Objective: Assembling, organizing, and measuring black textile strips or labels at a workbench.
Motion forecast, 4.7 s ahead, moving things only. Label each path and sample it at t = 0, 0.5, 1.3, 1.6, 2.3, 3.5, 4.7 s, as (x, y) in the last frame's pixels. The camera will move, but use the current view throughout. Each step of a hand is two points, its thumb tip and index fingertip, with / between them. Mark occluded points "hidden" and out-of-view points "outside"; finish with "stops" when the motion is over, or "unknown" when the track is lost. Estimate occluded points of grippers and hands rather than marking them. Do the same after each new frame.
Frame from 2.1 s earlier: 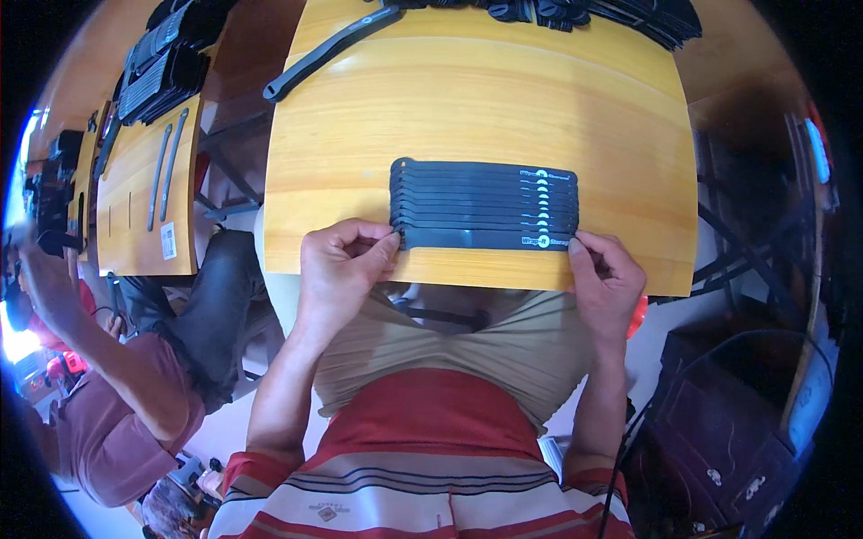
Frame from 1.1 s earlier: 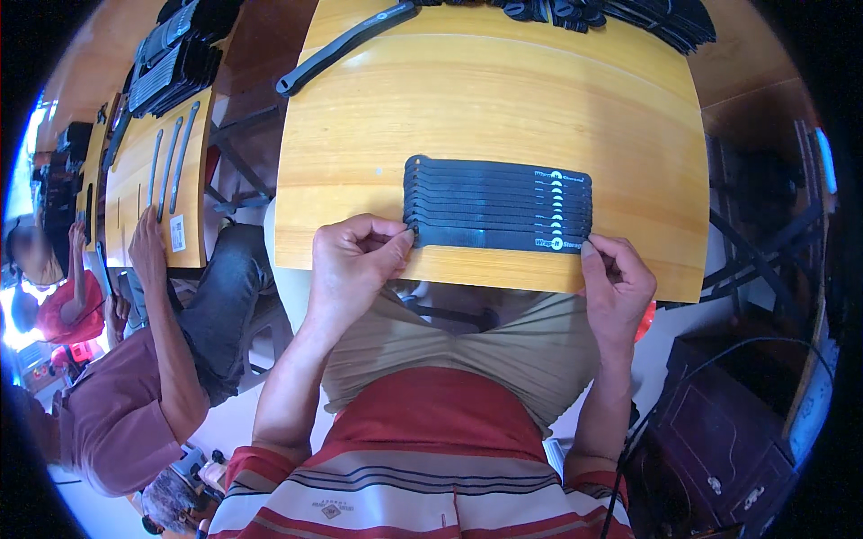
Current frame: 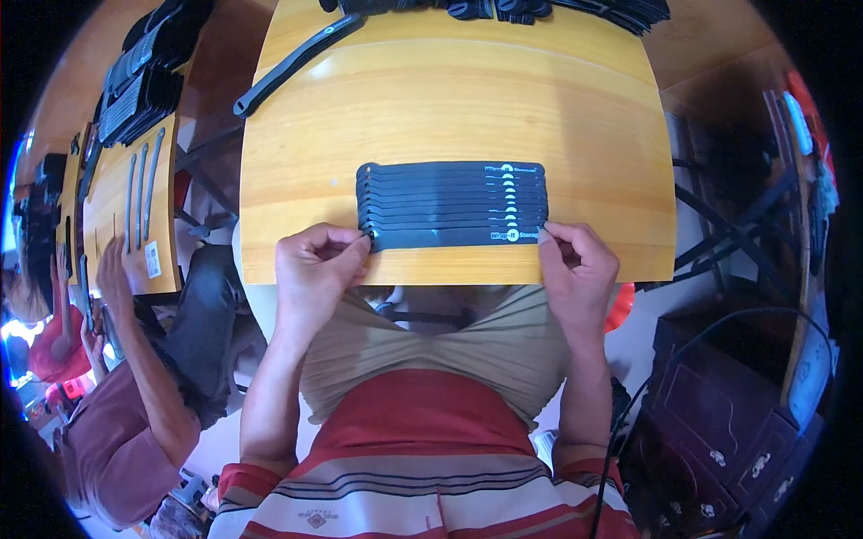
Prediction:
yellow tape measure: hidden hidden hidden hidden (616, 338) (595, 292) (522, 394)
left hand: (364, 238)/(363, 243) (364, 238)/(364, 243) (364, 239)/(356, 237) (417, 271)/(421, 238) (395, 294)/(373, 231) (384, 285)/(351, 205) (508, 399)/(517, 383)
right hand: (544, 236)/(546, 229) (544, 233)/(546, 227) (547, 231)/(547, 223) (504, 250)/(514, 225) (513, 271)/(536, 237) (585, 292)/(603, 284) (502, 377)/(528, 359)

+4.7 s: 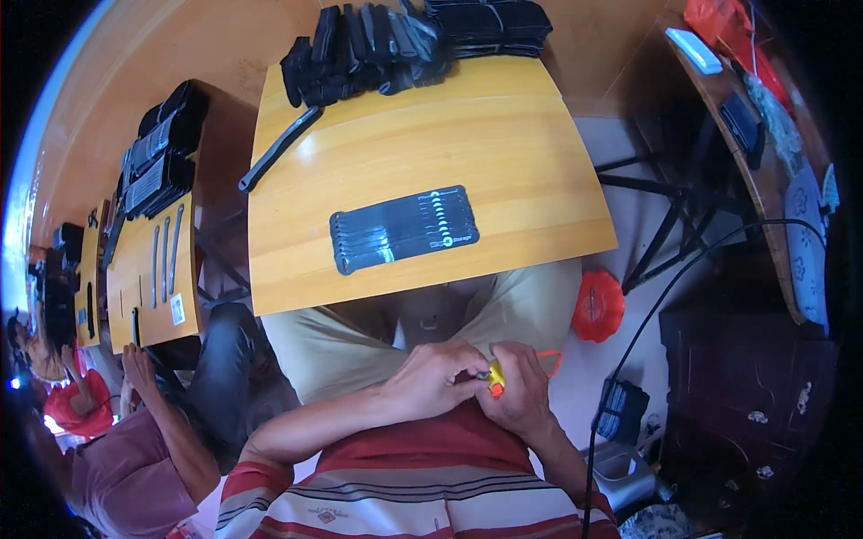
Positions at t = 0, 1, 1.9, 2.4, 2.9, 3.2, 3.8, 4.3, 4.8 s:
yellow tape measure: (495, 379) (494, 363) (491, 356) (489, 356) (497, 351) (546, 357) (576, 328) (610, 313) (592, 308)
left hand: (483, 385)/(487, 369) (428, 241)/(436, 208) (431, 241)/(446, 213) (430, 241)/(445, 214) (429, 240)/(444, 206) (427, 240)/(436, 202) (340, 249)/(324, 219) (335, 243)/(318, 236) (342, 240)/(333, 241)
right hand: (481, 375)/(497, 350) (484, 310)/(491, 337) (480, 305)/(488, 329) (480, 304)/(492, 330) (490, 301)/(489, 319) (571, 309)/(548, 312) (592, 321)/(587, 320) (587, 311)/(589, 308) (507, 322)/(513, 315)

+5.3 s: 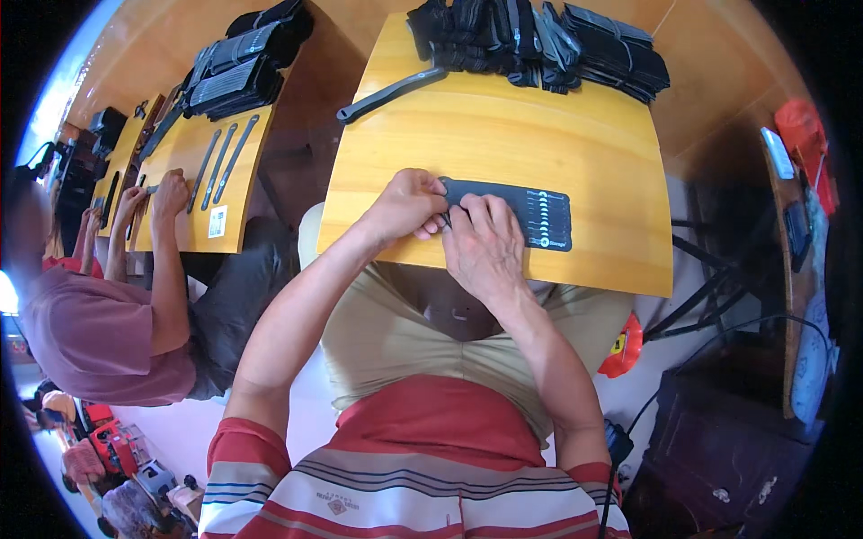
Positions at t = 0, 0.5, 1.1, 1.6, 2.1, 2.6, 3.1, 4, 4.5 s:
sheet of overlapped black straps: (504, 214) (507, 207) (604, 162) (512, 201) (492, 214) (573, 183) (624, 151) (642, 155) (624, 135)
left hand: (447, 203)/(443, 196) (440, 202)/(438, 199) (446, 208)/(440, 207) (506, 254)/(496, 188) (453, 187)/(496, 183) (462, 181)/(476, 172) (487, 227)/(485, 195) (491, 246)/(494, 221) (495, 247)/(498, 222)
right hand: (453, 230)/(460, 219) (477, 183)/(488, 189) (604, 108)/(614, 136) (506, 229)/(525, 195) (496, 280)/(518, 222) (565, 230)/(592, 187) (612, 171)/(634, 152) (668, 155)/(642, 137) (612, 147)/(628, 138)

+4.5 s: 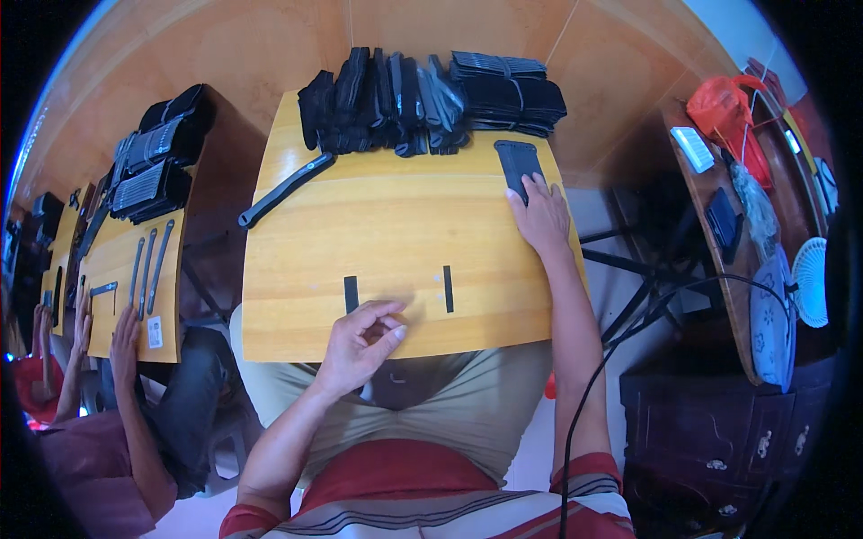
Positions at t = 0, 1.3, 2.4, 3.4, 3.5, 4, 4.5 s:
bundle of black straps: (286, 187) (297, 181) (310, 378) (314, 369) (321, 366) stops
left hand: (401, 331)/(400, 305) (282, 205)/(270, 191) (348, 401)/(348, 375) (350, 405)/(350, 382) stops
right hand: (511, 192)/(528, 177) (498, 375)/(507, 358) (363, 403)/(361, 380) (379, 411)/(373, 407) (379, 410)/(373, 407) (379, 415)/(372, 409) (382, 418)/(377, 413)

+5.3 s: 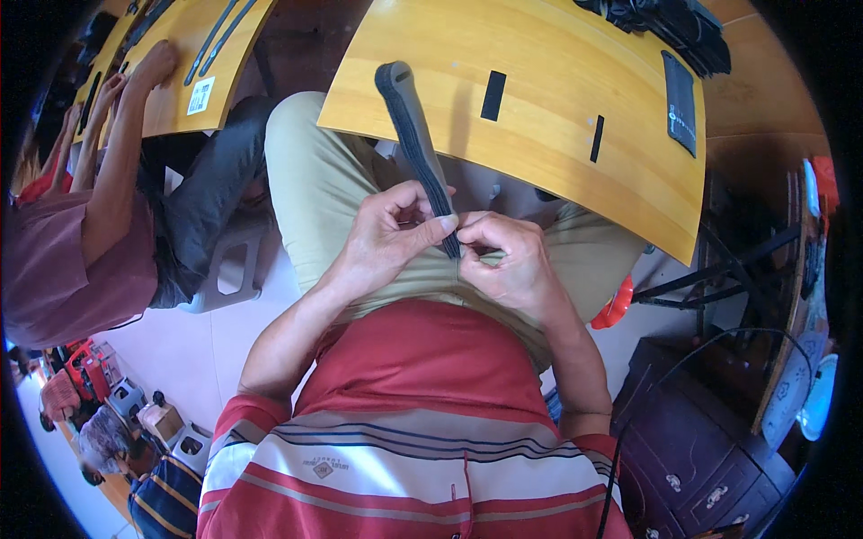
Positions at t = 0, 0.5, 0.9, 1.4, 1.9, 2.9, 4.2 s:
bundle of black straps: (419, 156) (389, 179) (392, 177) (392, 174) (390, 173) (384, 179) (432, 176)
left hand: (450, 224)/(452, 200) (450, 241)/(441, 207) (445, 246)/(437, 210) (442, 253)/(444, 220) (443, 250)/(439, 219) (447, 255)/(448, 230) (450, 286)/(458, 264)
right hand: (463, 250)/(464, 235) (461, 246)/(465, 227) (464, 256)/(465, 253) (459, 259)/(464, 256) (462, 262)/(463, 255) (461, 257)/(457, 243) (443, 298)/(449, 271)

